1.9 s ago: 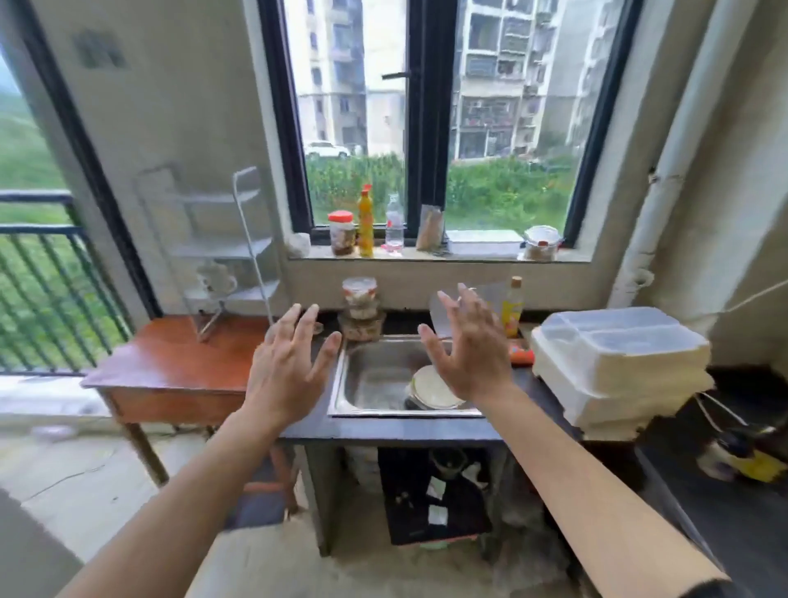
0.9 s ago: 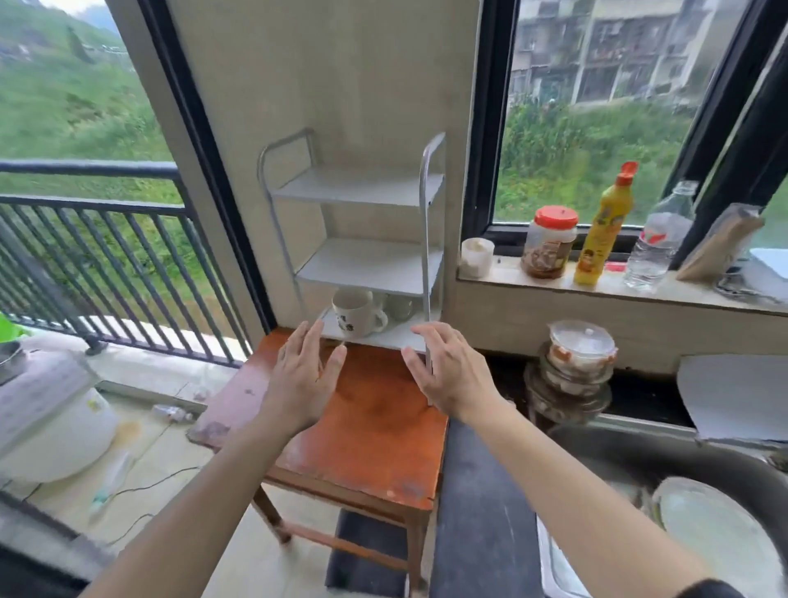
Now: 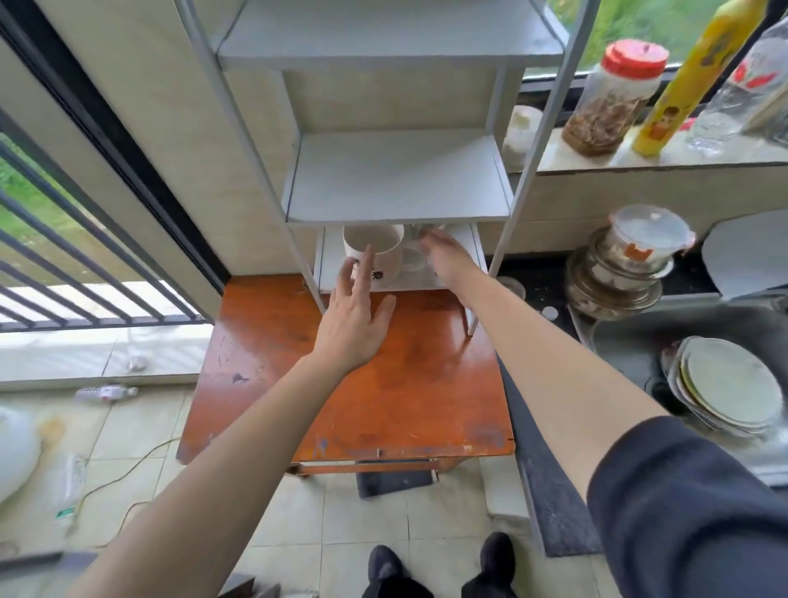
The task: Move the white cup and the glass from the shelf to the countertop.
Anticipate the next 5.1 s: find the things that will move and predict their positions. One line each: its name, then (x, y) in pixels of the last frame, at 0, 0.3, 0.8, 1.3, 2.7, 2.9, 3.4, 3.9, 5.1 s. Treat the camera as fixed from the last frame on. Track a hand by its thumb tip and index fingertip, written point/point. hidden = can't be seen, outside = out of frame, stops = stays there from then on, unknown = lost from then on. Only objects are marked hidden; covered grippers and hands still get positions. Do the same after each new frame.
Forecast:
white mug with dark print: (374, 250) (374, 250) (368, 251) (363, 254) outside outside hidden hidden hidden
clear grid-patterned glass mug: (415, 250) (415, 250) (439, 249) (446, 252) outside hidden hidden hidden hidden
left hand: (393, 294)/(369, 246) (390, 278)/(369, 239) (402, 254)/(398, 261) (382, 262)/(397, 275) outside unknown
right hand: (422, 237)/(412, 236) (430, 225)/(431, 237) (457, 255)/(445, 275) (461, 266)/(451, 280) unknown

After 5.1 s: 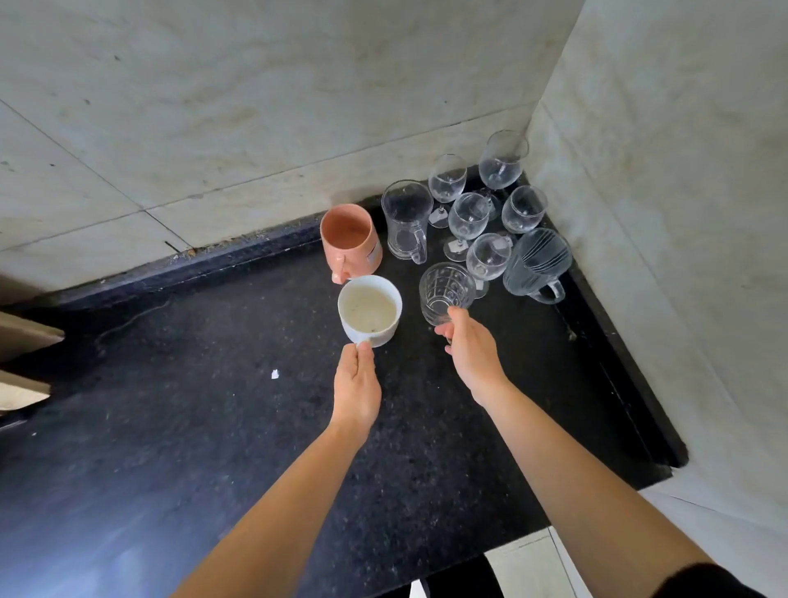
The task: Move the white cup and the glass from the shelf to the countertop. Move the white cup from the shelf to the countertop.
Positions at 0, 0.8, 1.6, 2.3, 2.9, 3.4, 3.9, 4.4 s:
left hand: (363, 342)/(375, 358) (307, 255)/(287, 234) unknown
right hand: (450, 308)/(433, 331) (432, 251)/(455, 248) unknown

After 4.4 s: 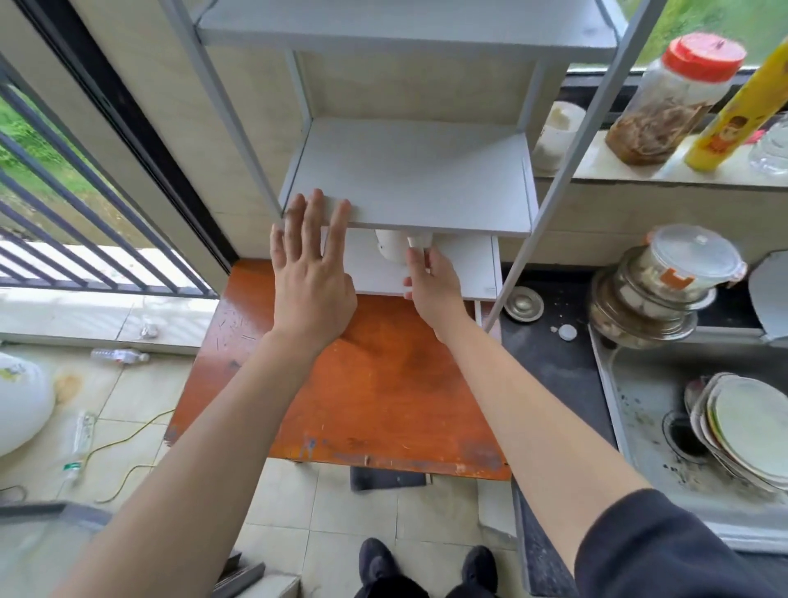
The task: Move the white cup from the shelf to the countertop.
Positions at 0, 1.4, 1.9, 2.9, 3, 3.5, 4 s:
white mug with orange cartoon print: (401, 245) outside hidden hidden hidden hidden hidden
left hand: (330, 272)/(337, 201) (753, 499)/(733, 433) unknown
right hand: (414, 245)/(406, 264) outside unknown

